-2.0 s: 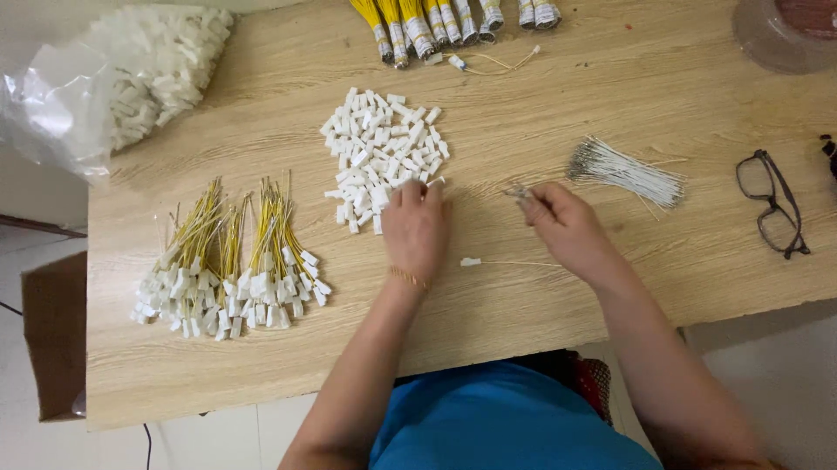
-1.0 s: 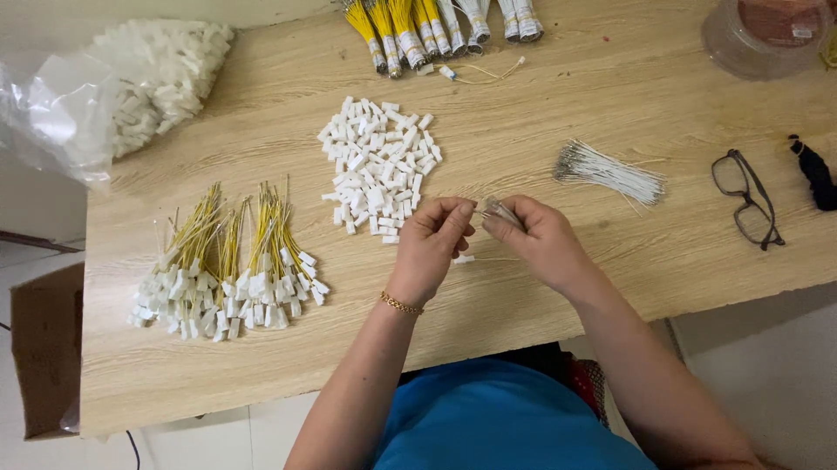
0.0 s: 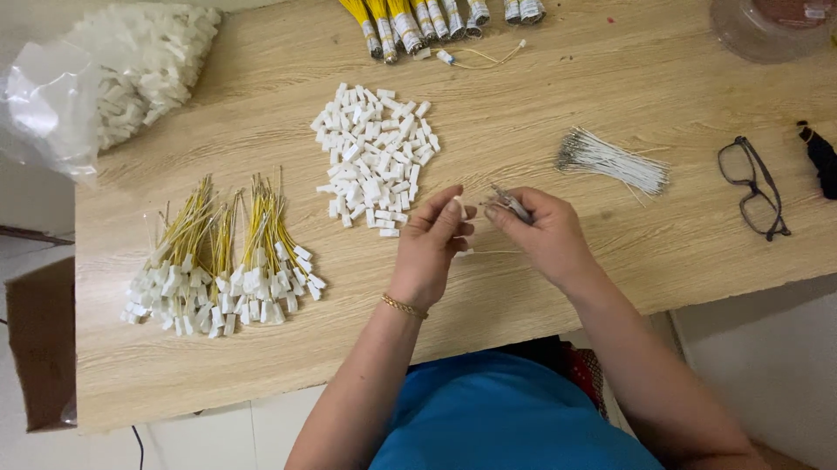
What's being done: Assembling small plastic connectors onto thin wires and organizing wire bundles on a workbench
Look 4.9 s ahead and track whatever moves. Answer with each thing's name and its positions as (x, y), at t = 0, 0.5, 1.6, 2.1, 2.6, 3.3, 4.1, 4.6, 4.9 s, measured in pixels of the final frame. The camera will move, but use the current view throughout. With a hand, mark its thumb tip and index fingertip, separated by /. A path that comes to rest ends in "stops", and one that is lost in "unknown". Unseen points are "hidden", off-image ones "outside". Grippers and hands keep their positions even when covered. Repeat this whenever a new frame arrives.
small bunch of white wires: (513, 205) (508, 215) (493, 219) (509, 207) (508, 207) (512, 203) (512, 213) (502, 212) (496, 216)
white plastic connector: (460, 208) (465, 208) hidden (468, 234) stops
left hand: (454, 202)/(460, 192) (452, 203)/(452, 199) (471, 210)/(464, 212) (420, 198)/(409, 184) (445, 202)/(440, 192) (475, 206)/(479, 208) (462, 203)/(464, 200) (471, 206)/(469, 204) (473, 206)/(469, 208)
right hand: (486, 209)/(491, 207) (487, 218)/(493, 212) (491, 228)/(492, 219) (512, 201)/(503, 205) (500, 209)/(501, 206) (501, 208)/(501, 211) (502, 217)/(503, 214) (493, 218)/(497, 217) (492, 223)/(496, 225)

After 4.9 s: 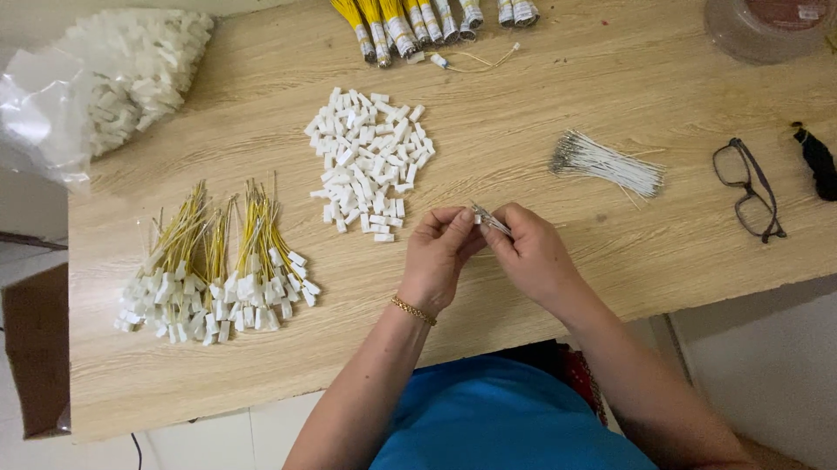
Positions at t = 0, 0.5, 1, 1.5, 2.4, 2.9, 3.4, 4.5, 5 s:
small bunch of white wires: (492, 221) (500, 215) (507, 204) (519, 194) (517, 209) (519, 214) (509, 216) (525, 197) (516, 210)
white plastic connector: hidden hidden hidden hidden hidden (477, 219) (480, 223) (476, 236) (476, 236)
left hand: (469, 210)/(465, 212) (471, 210)/(465, 208) (414, 194)/(410, 186) (425, 196)/(423, 190) (481, 222)/(482, 219) (462, 215)/(470, 210) (469, 214)/(475, 213) (410, 214)/(406, 208) (480, 225)/(477, 204)
right hand: (488, 228)/(492, 230) (492, 217)/(492, 221) (502, 214)/(504, 219) (516, 201)/(513, 201) (497, 221)/(502, 221) (502, 225)/(504, 219) (497, 227)/(498, 223) (516, 207)/(514, 215) (498, 218)/(497, 210)

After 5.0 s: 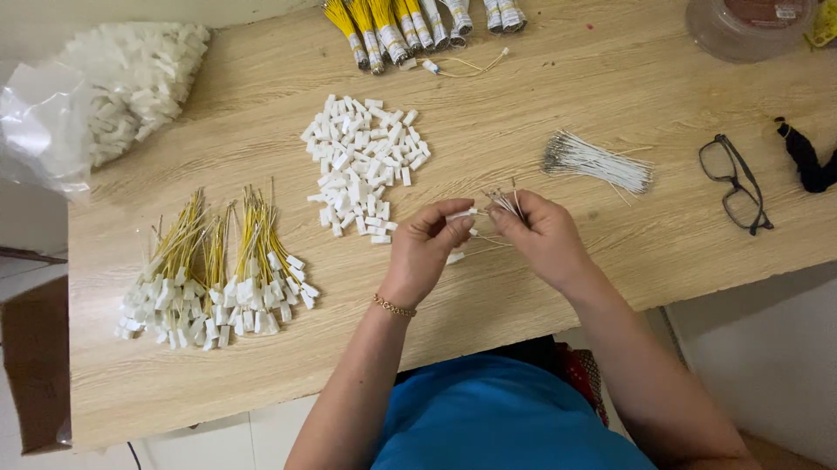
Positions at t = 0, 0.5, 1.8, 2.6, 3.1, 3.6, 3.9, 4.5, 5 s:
left hand: (474, 222)/(470, 202) (463, 219)/(467, 201) (469, 222)/(467, 207) (416, 182)/(408, 178) (457, 193)/(461, 184) (474, 211)/(479, 208) (480, 213)/(485, 209) (457, 198)/(473, 198) (472, 218)/(482, 202)
right hand: (491, 214)/(490, 207) (500, 218)/(498, 217) (500, 221)/(501, 228) (507, 215)/(509, 224) (509, 198)/(506, 210) (498, 214)/(497, 211) (497, 216)/(496, 211) (499, 216)/(498, 219) (506, 209)/(505, 212)

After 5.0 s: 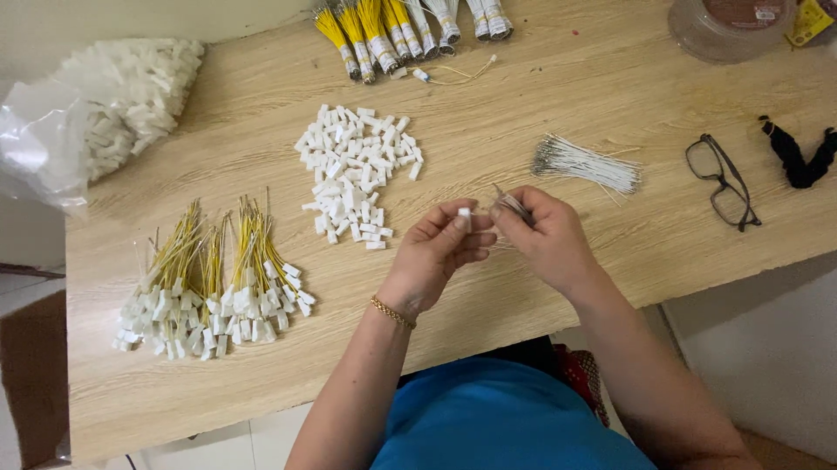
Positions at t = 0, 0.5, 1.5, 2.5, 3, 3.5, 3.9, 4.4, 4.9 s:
small bunch of white wires: (514, 206) (506, 212) (493, 213) (504, 202) (514, 210) (511, 214) (511, 213) (501, 207) (496, 212)
white plastic connector: hidden hidden hidden (448, 192) (467, 209) (466, 209) (466, 208) (472, 211) (462, 208)
left hand: (464, 221)/(473, 204) (448, 209)/(454, 200) (466, 216)/(466, 206) (452, 200)/(452, 181) (459, 200)/(459, 196) (456, 199)/(457, 198) (455, 197)/(458, 197) (463, 200)/(461, 201) (475, 201)/(469, 203)
right hand: (496, 211)/(496, 214) (489, 210)/(485, 223) (486, 217)/(490, 217) (491, 203)/(482, 202) (490, 211)/(489, 209) (487, 226)/(489, 218) (489, 224)/(492, 217) stops

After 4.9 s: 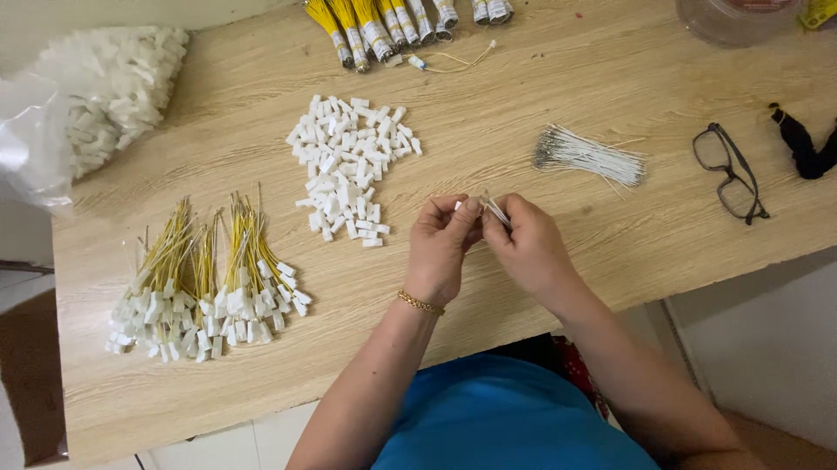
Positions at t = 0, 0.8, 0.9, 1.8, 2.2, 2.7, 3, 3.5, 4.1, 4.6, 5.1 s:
small bunch of white wires: (496, 210) (505, 184) (500, 193) (506, 222) (494, 228) (492, 230) (492, 222) (495, 221) (487, 217) (489, 221) (486, 204)
white plastic connector: (460, 206) (438, 193) stops
left hand: (474, 199)/(468, 200) (410, 238)/(393, 210) (412, 236)/(404, 224) (453, 224)/(452, 210) (451, 221)/(447, 200) (460, 224)/(456, 200) (457, 222)/(453, 200) (463, 220)/(459, 203) (453, 214)/(443, 194) (464, 220)/(461, 210) (419, 216)/(409, 195)
right hand: (486, 217)/(490, 220) (508, 202)/(503, 181) (501, 207)/(497, 194) (480, 227)/(483, 225) (481, 235)/(489, 234) (483, 236)/(487, 233) (489, 231)/(490, 230) (491, 222)/(490, 220) (481, 221)/(483, 220) (481, 223)/(488, 220) (487, 205)/(485, 203)

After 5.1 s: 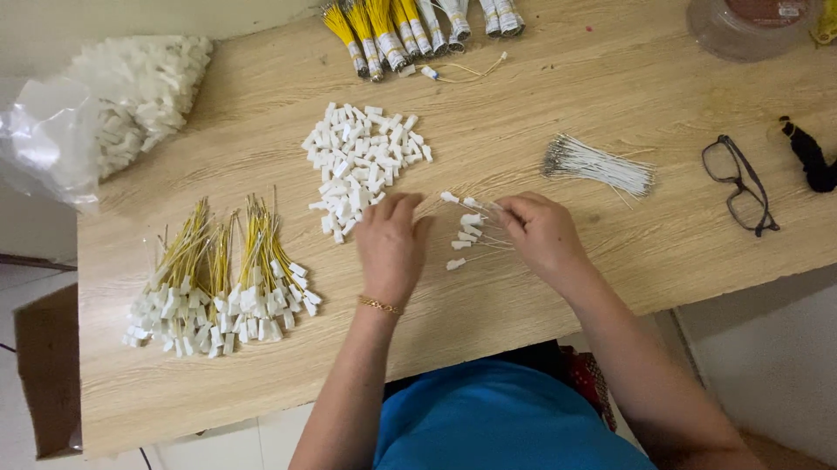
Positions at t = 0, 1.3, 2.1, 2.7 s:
small bunch of white wires: (496, 209) (516, 215) (506, 230) (504, 230)
white plastic connector: hidden (459, 224) (468, 223) (476, 223)
left hand: (430, 219)/(420, 199) (462, 231)/(456, 213) (458, 223)/(457, 211) (467, 222)/(464, 215)
right hand: (496, 210)/(494, 208) (493, 223)/(491, 215) (487, 234)/(492, 229) (495, 233)/(498, 231)

